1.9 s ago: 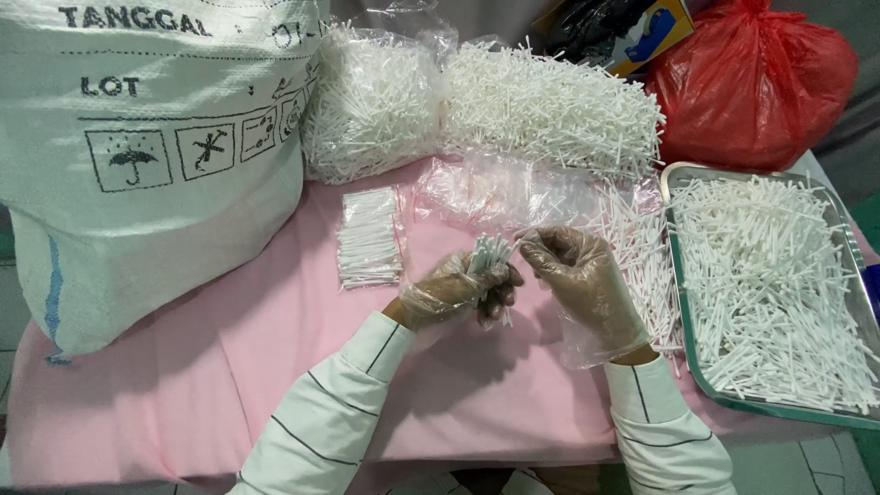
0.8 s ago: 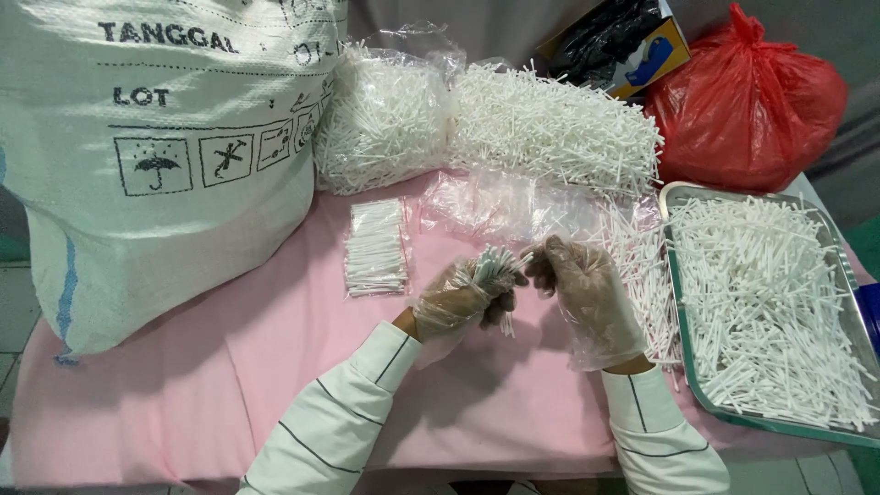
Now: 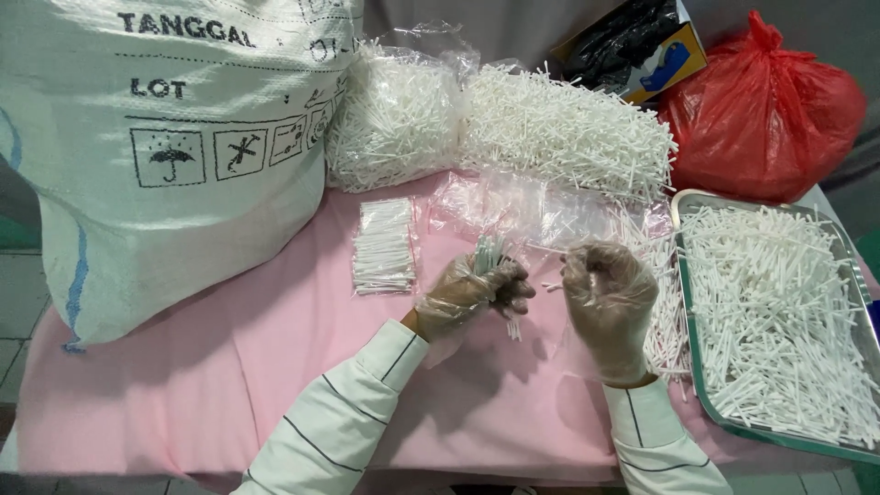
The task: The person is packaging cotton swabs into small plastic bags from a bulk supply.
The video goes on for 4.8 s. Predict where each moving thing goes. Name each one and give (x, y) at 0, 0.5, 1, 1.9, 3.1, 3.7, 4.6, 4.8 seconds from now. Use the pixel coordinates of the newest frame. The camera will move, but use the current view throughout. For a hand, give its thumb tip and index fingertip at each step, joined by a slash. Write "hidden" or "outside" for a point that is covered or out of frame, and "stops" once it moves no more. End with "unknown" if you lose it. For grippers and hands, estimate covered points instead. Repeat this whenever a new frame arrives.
bundle of cotton swabs: (485, 257) (473, 244) (500, 267) (508, 278) (501, 270) stops
left hand: (524, 271)/(529, 277) (509, 254)/(515, 255) (518, 285)/(522, 290) (528, 302)/(532, 304) (499, 298)/(530, 301) (514, 297)/(520, 285) (520, 283)/(523, 276) (517, 281)/(520, 275)
right hand: (562, 264)/(570, 257) (502, 297)/(509, 283) (575, 272)/(526, 253) (522, 269)/(521, 272) (552, 256)/(545, 256) (553, 255)/(546, 261) (544, 254)/(536, 252) (538, 252)/(531, 250)

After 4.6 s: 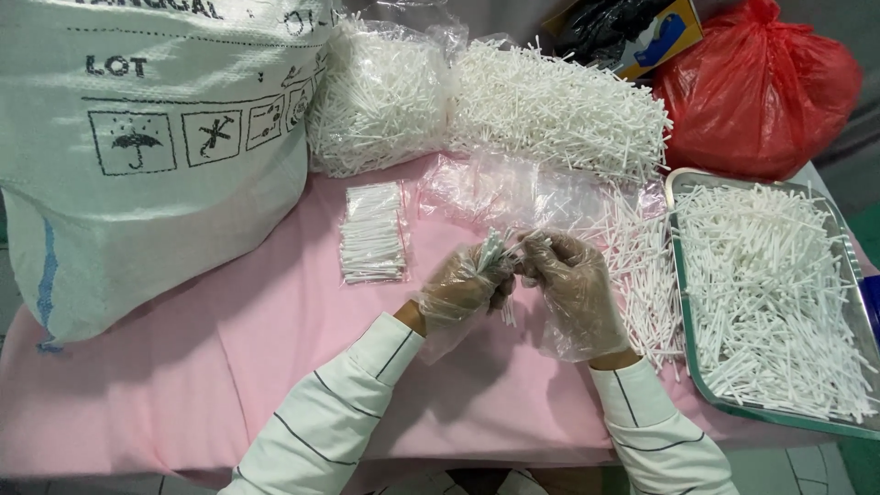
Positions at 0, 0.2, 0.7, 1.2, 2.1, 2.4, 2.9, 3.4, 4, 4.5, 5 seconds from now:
bundle of cotton swabs: (491, 254) (488, 253) (484, 246) (469, 234) (478, 234) (481, 244) (492, 252) (499, 263) (493, 248) stops
few white cotton swabs: hidden hidden hidden hidden hidden hidden hidden hidden (553, 231) (533, 240) (536, 240)
left hand: (509, 267)/(512, 260) (505, 265)/(508, 258) (497, 256)/(500, 253) (487, 253)/(491, 252) (493, 251)/(501, 262) (498, 265)/(502, 273) (514, 271)/(517, 278) (514, 274)/(516, 276) (516, 264)/(526, 263) (512, 255)/(523, 251) (510, 251)/(521, 255)
right hand: (532, 237)/(524, 235) (525, 235)/(518, 233) (519, 228)/(516, 234) (528, 226)/(526, 243) (524, 244)/(518, 252) (528, 236)/(539, 267) (529, 236)/(537, 256) (521, 240)/(524, 252) (569, 213)/(566, 222) (532, 249)/(518, 237) (522, 235)/(521, 247)

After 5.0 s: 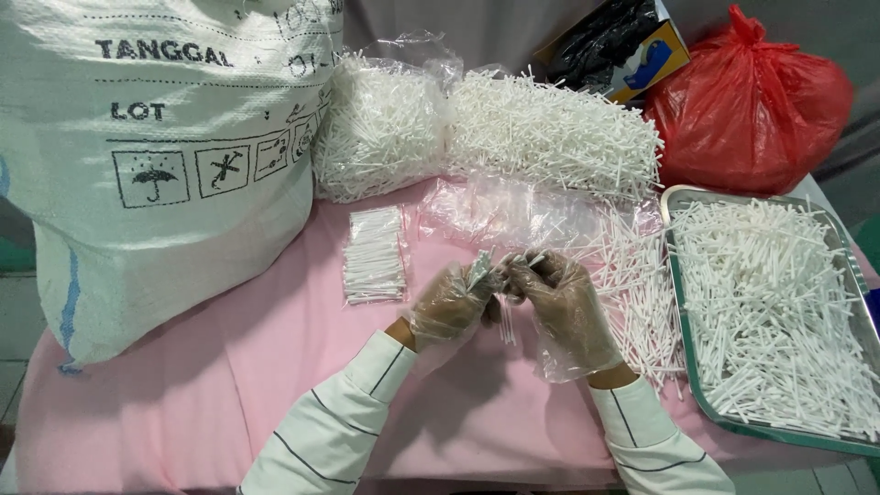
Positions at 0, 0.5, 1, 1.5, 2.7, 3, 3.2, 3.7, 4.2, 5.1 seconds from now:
bundle of cotton swabs: (478, 271) (480, 272) (467, 263) (479, 274) (450, 252) (448, 252) (447, 251) (461, 264) stops
small pile of cotton swabs: (506, 323) (506, 323) (506, 323) (506, 323) (506, 323) (489, 326) (478, 332) (468, 332) stops
few white cotton swabs: (524, 264) (522, 266) (519, 303) hidden hidden hidden hidden hidden hidden hidden
left hand: (501, 274)/(513, 278) (498, 270)/(508, 280) (494, 269)/(502, 282) (457, 291)/(493, 293) (470, 274)/(484, 278) (478, 271)/(481, 286) (482, 272)/(485, 284) (495, 275)/(500, 287) (481, 277)/(500, 294) (488, 277)/(487, 276)
right hand: (510, 259)/(509, 270) (511, 279)/(513, 285) (503, 304)/(515, 320) (521, 278)/(514, 278) (515, 325)/(520, 326) (494, 331)/(495, 338) (485, 330)/(490, 344) (479, 251)/(490, 281) (478, 260)/(489, 288) (499, 277)/(504, 287)

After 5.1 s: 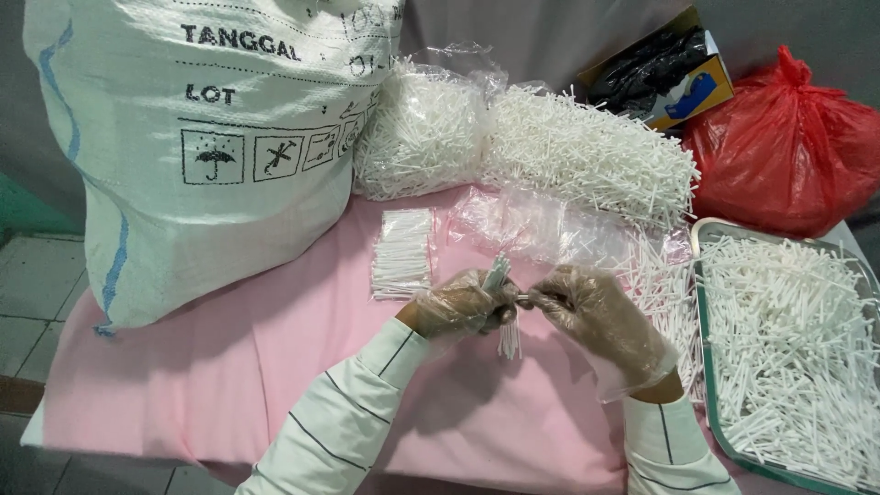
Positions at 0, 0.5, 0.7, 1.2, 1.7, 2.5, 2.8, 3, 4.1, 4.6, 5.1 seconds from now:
bundle of cotton swabs: (495, 276) (480, 255) (479, 257) (486, 266) (478, 254) (471, 247) (485, 265) (483, 266) (497, 275) (495, 273) (491, 268)
few white cotton swabs: hidden hidden hidden hidden (524, 260) (542, 312) hidden hidden hidden hidden hidden
left hand: (518, 289)/(517, 288) (528, 252)/(533, 256) (530, 250)/(531, 247) (518, 240)/(525, 240) (498, 250)/(508, 246) (497, 246)/(515, 249) (513, 274)/(533, 277) (511, 284)/(534, 285) (518, 296)/(524, 304) (523, 293)/(528, 297) (499, 293)/(515, 299)
right hand: (535, 290)/(537, 300) (513, 269)/(506, 280) (510, 269)/(502, 279) (505, 283)/(503, 286) (509, 268)/(505, 284) (540, 324)/(536, 338) (528, 332)/(527, 331) (551, 293)/(544, 300) (513, 266)/(518, 283) (517, 261)/(517, 278) (532, 286)/(537, 287)

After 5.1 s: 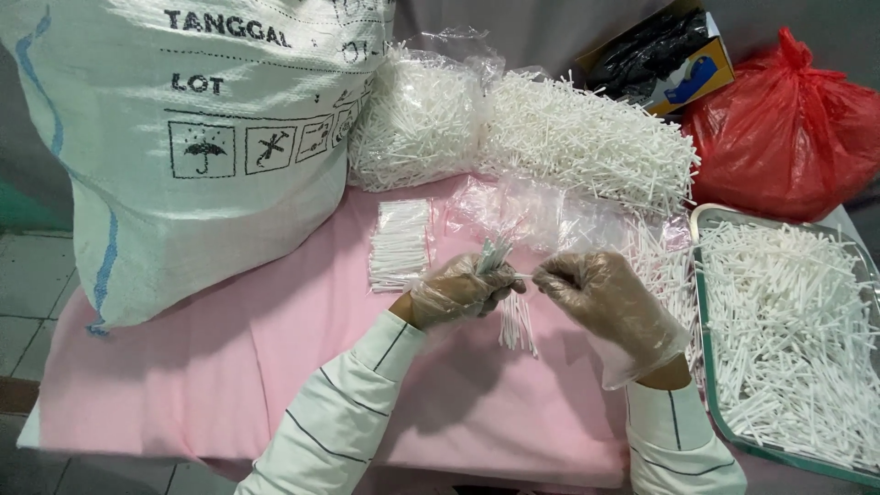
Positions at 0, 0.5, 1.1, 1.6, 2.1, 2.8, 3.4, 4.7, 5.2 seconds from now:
bundle of cotton swabs: (491, 258) (484, 246) (486, 250) (500, 268) (489, 259) (473, 242) (492, 265) (498, 277) (474, 250)
few white cotton swabs: hidden hidden hidden hidden (531, 250) hidden hidden (522, 271) (527, 238)
left hand: (500, 284)/(516, 290) (484, 274)/(506, 263) (506, 266)/(517, 281) (523, 288)/(524, 303) (522, 272)/(525, 287) (499, 239)/(522, 242) (497, 260)/(530, 295) (519, 287)/(512, 304) (508, 248)/(518, 257)
right hand: (534, 276)/(539, 278) (558, 331)/(567, 345) (526, 337)/(542, 366) (544, 259)/(534, 277) (547, 236)/(551, 249) (493, 282)/(505, 278) (521, 259)/(524, 288) (523, 248)/(526, 269) (547, 259)/(550, 265)

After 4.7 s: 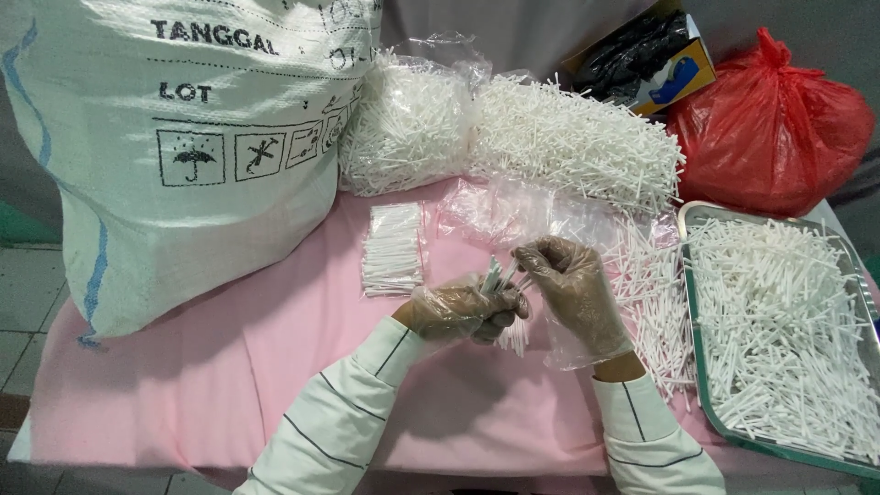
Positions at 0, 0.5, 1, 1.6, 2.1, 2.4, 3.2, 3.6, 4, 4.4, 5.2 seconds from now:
bundle of cotton swabs: (492, 281) (468, 254) (476, 256) (498, 275) (472, 252) (473, 252) (495, 267) (510, 280) (529, 285) (637, 286) hidden
few white cotton swabs: (516, 274) (520, 241) (498, 248) (522, 282) (541, 308) (525, 322) hidden hidden hidden hidden hidden
left hand: (514, 290)/(507, 307) (501, 251)/(512, 260) (501, 256)/(503, 247) (474, 266)/(464, 260) (493, 248)/(512, 258) (499, 245)/(515, 248) (508, 281)/(492, 295) (509, 290)/(497, 296) (534, 297)/(544, 310) (497, 300)/(509, 286) (498, 292)/(512, 307)
right hand: (517, 251)/(520, 272) (540, 262)/(543, 267) (495, 277)/(498, 288) (523, 255)/(531, 286) (534, 278)/(559, 307) (507, 301)/(534, 325) (524, 263)/(529, 290) (511, 290)/(507, 285) (515, 275)/(520, 292) (644, 272)/(647, 293) (537, 322)/(543, 307)

